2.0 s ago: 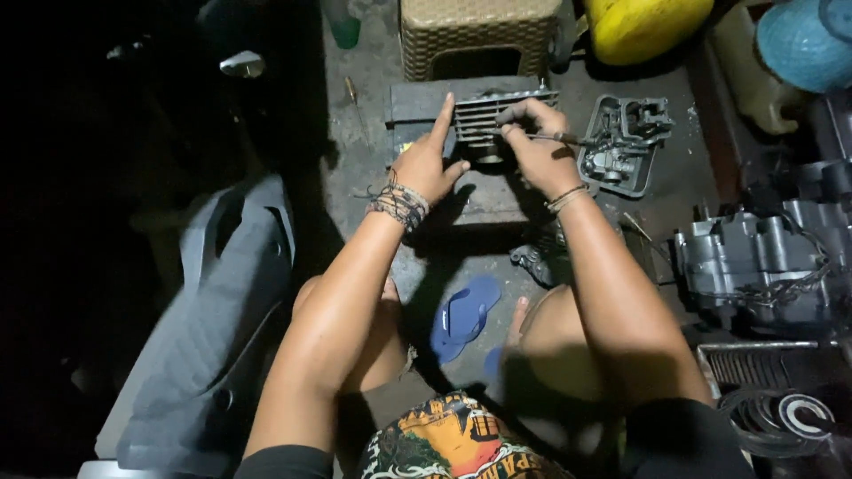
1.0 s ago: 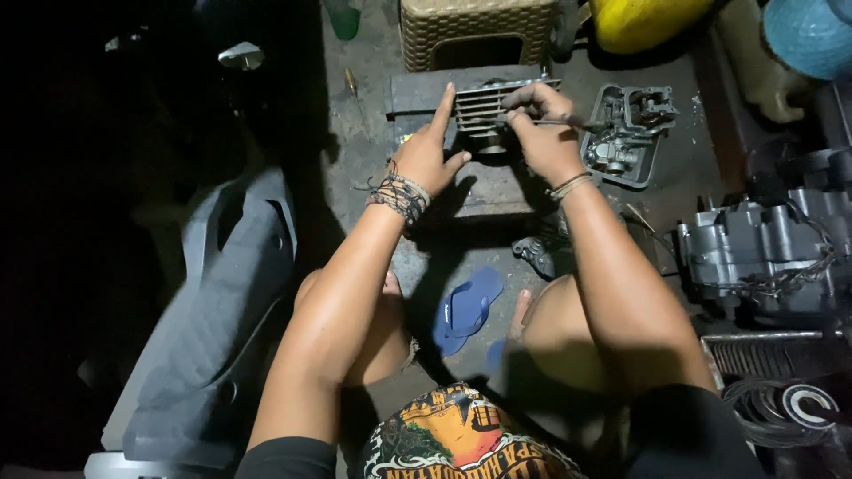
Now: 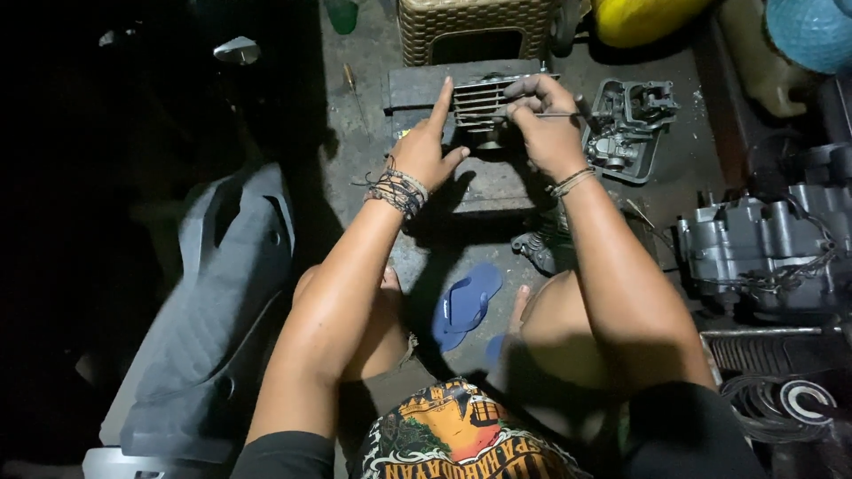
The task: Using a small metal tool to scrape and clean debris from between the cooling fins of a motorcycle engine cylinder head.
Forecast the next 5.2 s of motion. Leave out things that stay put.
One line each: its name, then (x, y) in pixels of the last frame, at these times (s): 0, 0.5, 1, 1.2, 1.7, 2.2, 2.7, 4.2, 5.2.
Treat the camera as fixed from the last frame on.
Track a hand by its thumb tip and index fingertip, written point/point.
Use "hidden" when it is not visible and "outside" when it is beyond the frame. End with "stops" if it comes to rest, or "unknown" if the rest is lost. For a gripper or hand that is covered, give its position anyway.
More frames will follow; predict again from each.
right hand: (514, 110)/(511, 92) (509, 116)/(504, 108) stops

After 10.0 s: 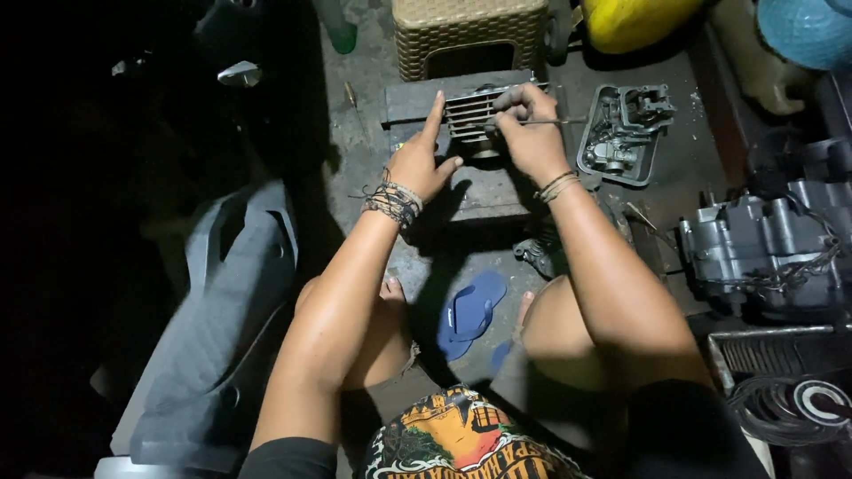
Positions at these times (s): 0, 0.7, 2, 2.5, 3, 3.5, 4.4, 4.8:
metal T-handle tool: (534, 122) (524, 128) (530, 132) (522, 134) (527, 136) (520, 137) stops
right hand: (501, 118)/(499, 108) (495, 120)/(491, 111) (501, 125)/(495, 113) (496, 125)/(487, 117) (496, 127)/(489, 115) (487, 132)/(480, 121) (499, 124)/(493, 114) (495, 126)/(488, 120)

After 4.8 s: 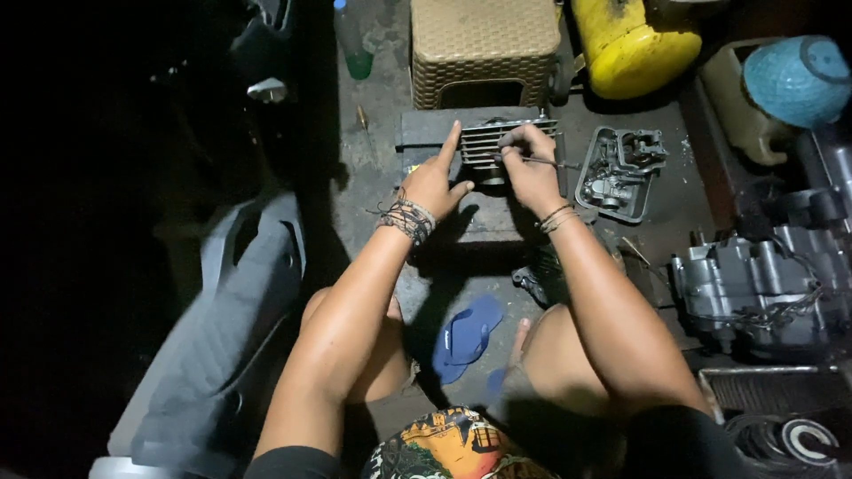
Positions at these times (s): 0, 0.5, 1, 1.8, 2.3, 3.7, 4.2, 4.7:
metal T-handle tool: (531, 158) (545, 158) stops

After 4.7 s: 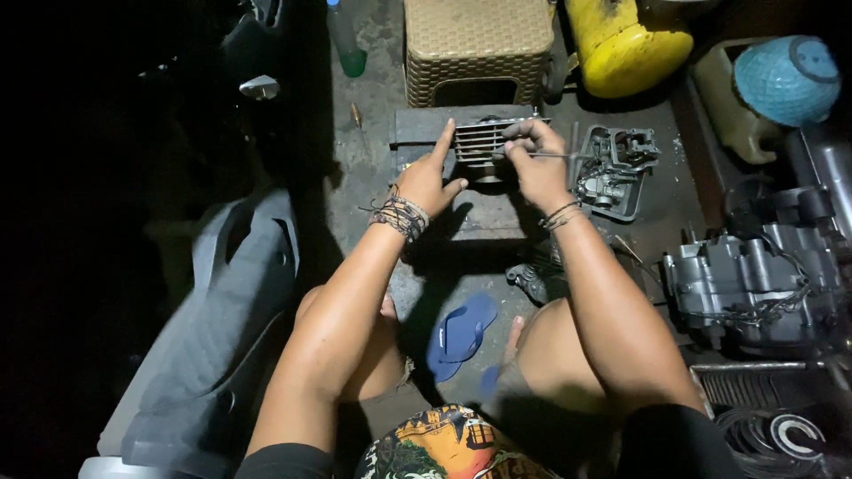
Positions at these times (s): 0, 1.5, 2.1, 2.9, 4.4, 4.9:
metal T-handle tool: (539, 154) (575, 154) (562, 158) (567, 156) (573, 142) (565, 142)
right hand: (511, 145)/(506, 130) (554, 143)/(547, 130) (539, 146)/(532, 140) (546, 145)/(534, 134) (555, 128)/(549, 121) (539, 132)/(529, 125)

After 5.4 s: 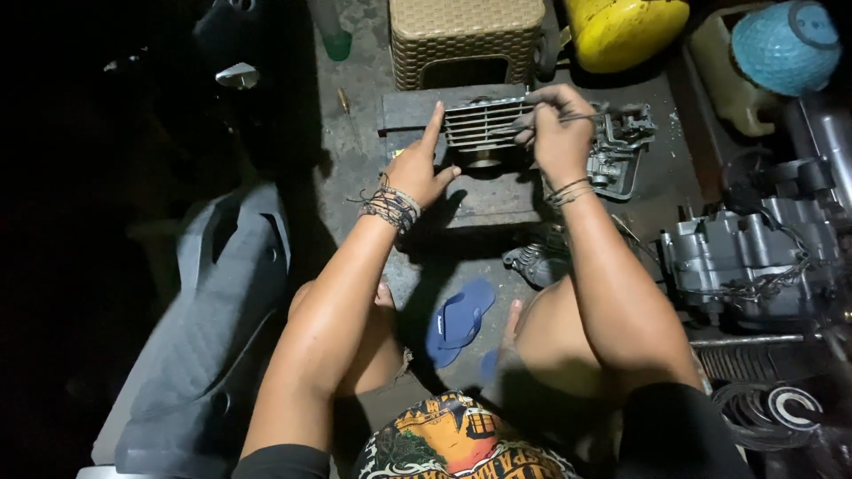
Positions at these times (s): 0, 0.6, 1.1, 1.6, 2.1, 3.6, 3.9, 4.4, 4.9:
metal T-handle tool: (562, 118) (550, 130) (564, 117) (575, 119) (582, 119) (523, 151) (556, 130) (558, 122) (556, 123)
right hand: (544, 111)/(531, 100) (524, 117)/(507, 109) (544, 108)/(530, 99) (553, 109)/(540, 104) (560, 111)/(545, 104) (497, 114)/(485, 99) (534, 110)/(518, 89) (515, 103)/(512, 104) (525, 97)/(517, 103)

